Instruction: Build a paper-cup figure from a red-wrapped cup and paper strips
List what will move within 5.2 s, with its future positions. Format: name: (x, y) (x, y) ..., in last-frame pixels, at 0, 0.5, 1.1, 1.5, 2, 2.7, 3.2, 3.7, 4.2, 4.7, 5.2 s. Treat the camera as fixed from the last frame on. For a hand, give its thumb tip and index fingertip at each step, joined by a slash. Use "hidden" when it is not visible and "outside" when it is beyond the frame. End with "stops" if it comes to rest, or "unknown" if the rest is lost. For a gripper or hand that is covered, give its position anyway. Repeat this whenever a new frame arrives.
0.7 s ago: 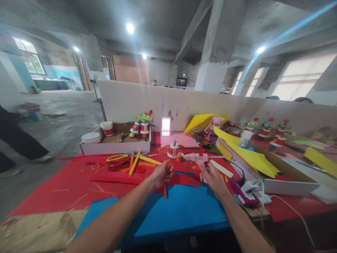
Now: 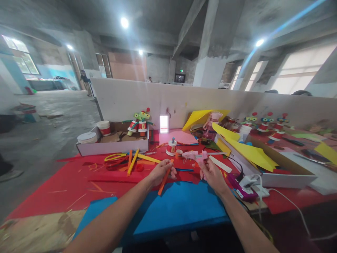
pink hot glue gun: (196, 156) (191, 160) (188, 162) (188, 163) (187, 163) (195, 158) (197, 160) (199, 162) stops
orange paper strip: (165, 178) (168, 181) (168, 182) (168, 182) (168, 182) (167, 178) (157, 164) (158, 169) (159, 169) (163, 169) (165, 173)
blue paper strip: (184, 169) (184, 169) (184, 169) (184, 169) (184, 169) (184, 169) (184, 169) (184, 169) (184, 169) (179, 152) (177, 154)
left hand: (175, 162)/(171, 166) (176, 163)/(175, 168) (176, 164)/(176, 169) (176, 165)/(176, 169) (176, 166)/(176, 169) (175, 162)/(176, 166) (161, 150)/(161, 153) (164, 154)/(161, 158) (165, 154)/(162, 159) (169, 154)/(166, 159) (174, 158)/(170, 161)
right hand: (199, 161)/(198, 162) (194, 167)/(193, 159) (191, 169)/(190, 164) (191, 169)/(189, 164) (191, 169)/(189, 164) (194, 164)/(196, 166) (199, 160)/(199, 161) (171, 171)/(171, 169) (172, 171)/(171, 171) (175, 155)/(175, 157) (173, 157)/(172, 160)

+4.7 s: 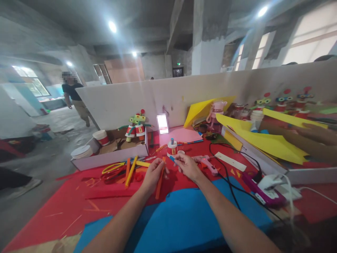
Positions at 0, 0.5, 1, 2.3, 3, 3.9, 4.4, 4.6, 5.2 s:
orange paper strip: (161, 179) (164, 184) (164, 185) (166, 169) (187, 158) (184, 160) (184, 160) stops
blue paper strip: (173, 160) (171, 162) (171, 163) (159, 141) (166, 148) (159, 152) stops
left hand: (166, 161)/(164, 166) (172, 164)/(169, 167) (173, 165)/(170, 169) (152, 154)/(150, 156) (169, 164)/(166, 166) (166, 162)/(163, 166) stops
right hand: (173, 160)/(174, 161) (172, 162)/(172, 166) (172, 163)/(171, 164) (188, 150)/(187, 145) (170, 160)/(170, 160) (167, 165)/(168, 168) (167, 164)/(169, 168) stops

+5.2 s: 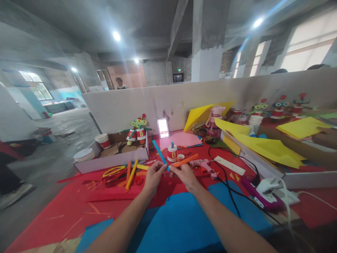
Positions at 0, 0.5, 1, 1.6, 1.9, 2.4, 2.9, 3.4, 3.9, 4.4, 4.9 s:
orange paper strip: (184, 161) (187, 164) (188, 163) (185, 159) (184, 159) (180, 160) (157, 181) (157, 165) (157, 164) (156, 163) (158, 159)
blue paper strip: (160, 154) (166, 155) (168, 152) (160, 154) (159, 155) (158, 154) (161, 155) (173, 149) (175, 152) (175, 153) (180, 153)

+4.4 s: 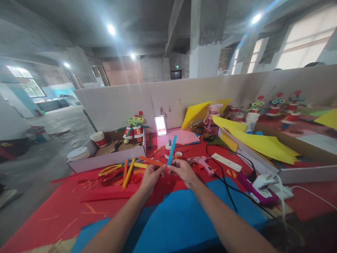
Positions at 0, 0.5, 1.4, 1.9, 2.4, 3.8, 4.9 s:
orange paper strip: (153, 162) (155, 158) (159, 152) (160, 151) (165, 149) (176, 154) (175, 154)
blue paper strip: (172, 150) (177, 151) (181, 156) (177, 166) (156, 174) (153, 162) (152, 163)

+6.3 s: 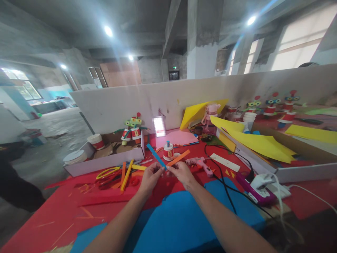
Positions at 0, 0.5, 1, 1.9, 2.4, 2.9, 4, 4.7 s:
orange paper strip: (179, 158) (179, 160) (180, 162) (179, 162) (174, 156) (173, 164) (151, 165) (151, 168)
blue paper strip: (156, 156) (158, 156) (159, 153) (158, 153) (154, 152) (157, 154) (170, 153) (170, 153)
right hand: (165, 166)/(166, 168) (164, 167)/(167, 168) (165, 167)/(167, 167) (166, 166)/(167, 167) (188, 149)/(184, 153) (166, 167)/(166, 167) (166, 166)/(166, 168) (166, 166)/(168, 166)

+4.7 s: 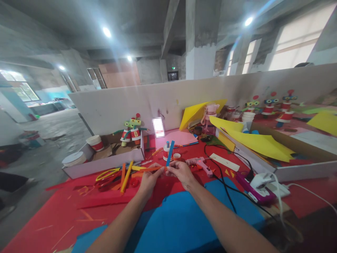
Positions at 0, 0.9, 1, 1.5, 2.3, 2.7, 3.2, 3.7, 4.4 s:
orange paper strip: (151, 169) (154, 160) (155, 159) (158, 157) (157, 158) (158, 158) (159, 157) (159, 158) (154, 155)
blue paper strip: (170, 154) (178, 160) (178, 161) (178, 160) (179, 161) (179, 161) (179, 162) (179, 164) (175, 158)

